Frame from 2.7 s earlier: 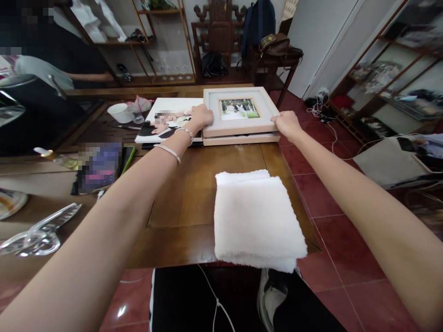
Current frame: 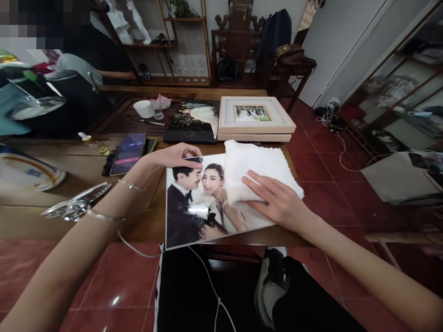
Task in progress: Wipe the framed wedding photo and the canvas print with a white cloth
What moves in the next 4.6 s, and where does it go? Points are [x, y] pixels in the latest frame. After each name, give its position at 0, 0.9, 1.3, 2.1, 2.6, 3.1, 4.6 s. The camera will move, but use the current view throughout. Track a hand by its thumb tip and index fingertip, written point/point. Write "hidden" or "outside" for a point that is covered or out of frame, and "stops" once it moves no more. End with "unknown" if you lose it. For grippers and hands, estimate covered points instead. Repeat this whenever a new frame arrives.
white cloth: [260, 172] [271, 156] [263, 168] [313, 159] [262, 164] [264, 168] [264, 185]
white canvas print of wedding couple: [215, 198] [226, 189] stops
left hand: [203, 168]/[199, 166] [205, 196]/[203, 175] [205, 196]/[207, 179] [202, 188]/[205, 175] [205, 189]/[206, 175] [203, 187]/[199, 166] [202, 188]/[203, 167]
right hand: [249, 202]/[244, 198] [299, 175]/[275, 164] [262, 193]/[251, 188] [334, 139]/[318, 139] [260, 189]/[258, 191] [256, 186]/[246, 181] [259, 211]/[244, 208]

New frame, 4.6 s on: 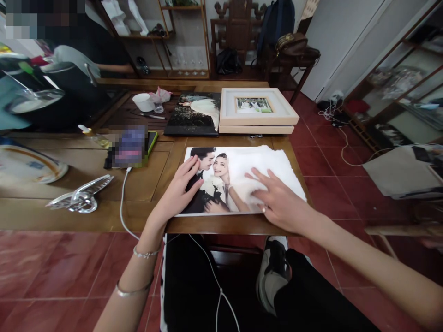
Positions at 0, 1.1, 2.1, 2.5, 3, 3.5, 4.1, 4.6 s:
white cloth: [267, 178] [269, 192] [273, 205] [257, 162] [264, 170] [256, 186] [258, 172] [251, 175]
right hand: [263, 202]/[247, 200] [264, 222]/[252, 222] [268, 238]/[246, 234] [253, 182]/[239, 177] [260, 193]/[246, 192] [250, 216]/[235, 210] [251, 195]/[238, 193] [243, 203]/[229, 198]

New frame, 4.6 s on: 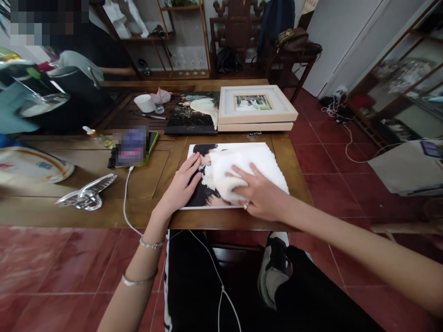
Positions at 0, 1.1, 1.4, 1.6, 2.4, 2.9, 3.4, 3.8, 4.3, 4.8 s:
white cloth: [249, 172] [252, 185] [250, 147] [250, 140] [254, 166] [259, 153] [263, 191] [252, 144] [251, 198] [252, 150]
right hand: [242, 199]/[228, 195] [250, 214]/[235, 211] [241, 160]/[234, 160] [237, 151]/[233, 151] [248, 190]/[236, 187] [252, 171]/[244, 170] [254, 222]/[246, 223] [246, 159]/[237, 160] [243, 230]/[237, 232] [245, 167]/[235, 165]

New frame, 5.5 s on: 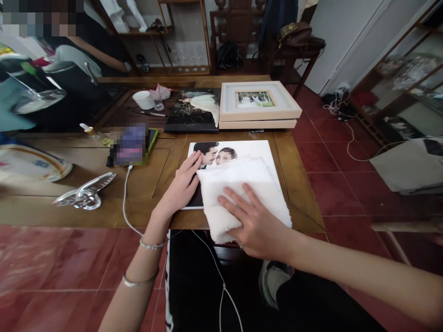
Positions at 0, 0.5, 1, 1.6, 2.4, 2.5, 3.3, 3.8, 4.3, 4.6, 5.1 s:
white cloth: [244, 197] [246, 147] [250, 192] [239, 147] [242, 195] [243, 185] [237, 185] [257, 157] [228, 193] [250, 178] [222, 138]
left hand: [202, 172]/[206, 155] [203, 172]/[206, 154] [203, 171]/[206, 155] [203, 171]/[206, 154] [201, 171]/[206, 154] [201, 171]/[206, 155] [201, 171]/[206, 155] [201, 170]/[205, 154] [186, 166]/[196, 148] [200, 169]/[206, 158] [203, 171]/[208, 157]
right hand: [230, 232]/[227, 231] [236, 163]/[225, 159] [234, 224]/[226, 218] [227, 165]/[219, 161] [224, 230]/[219, 222] [226, 217]/[219, 209] [216, 217]/[210, 209] [236, 178]/[230, 169] [227, 232]/[215, 228] [249, 201]/[241, 202] [203, 148]/[210, 156]

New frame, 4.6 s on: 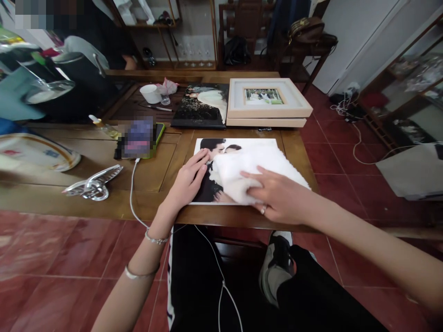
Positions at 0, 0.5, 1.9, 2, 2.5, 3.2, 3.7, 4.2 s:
white cloth: [258, 177] [230, 135] [278, 192] [277, 178] [274, 138] [280, 182] [269, 135] [279, 196]
right hand: [256, 200]/[247, 200] [211, 144]/[218, 153] [274, 214]/[266, 220] [273, 198]/[267, 204] [264, 144]/[272, 151] [272, 206]/[268, 211] [258, 148]/[260, 151] [269, 227]/[273, 238]

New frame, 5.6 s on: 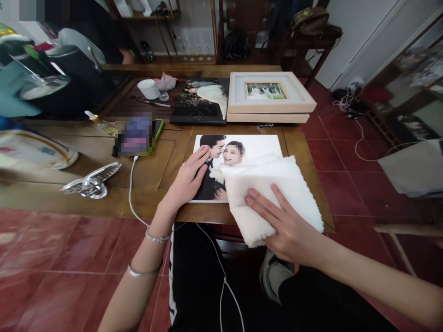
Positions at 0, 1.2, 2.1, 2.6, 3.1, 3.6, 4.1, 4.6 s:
white cloth: [271, 198] [263, 162] [251, 155] [254, 132] [250, 194] [245, 156] [247, 130] [242, 187]
right hand: [259, 232]/[260, 236] [248, 188]/[243, 185] [242, 182]/[233, 177] [245, 152]/[235, 149] [230, 228]/[234, 225] [229, 178]/[221, 171] [235, 147]/[228, 145] [219, 220]/[218, 213]

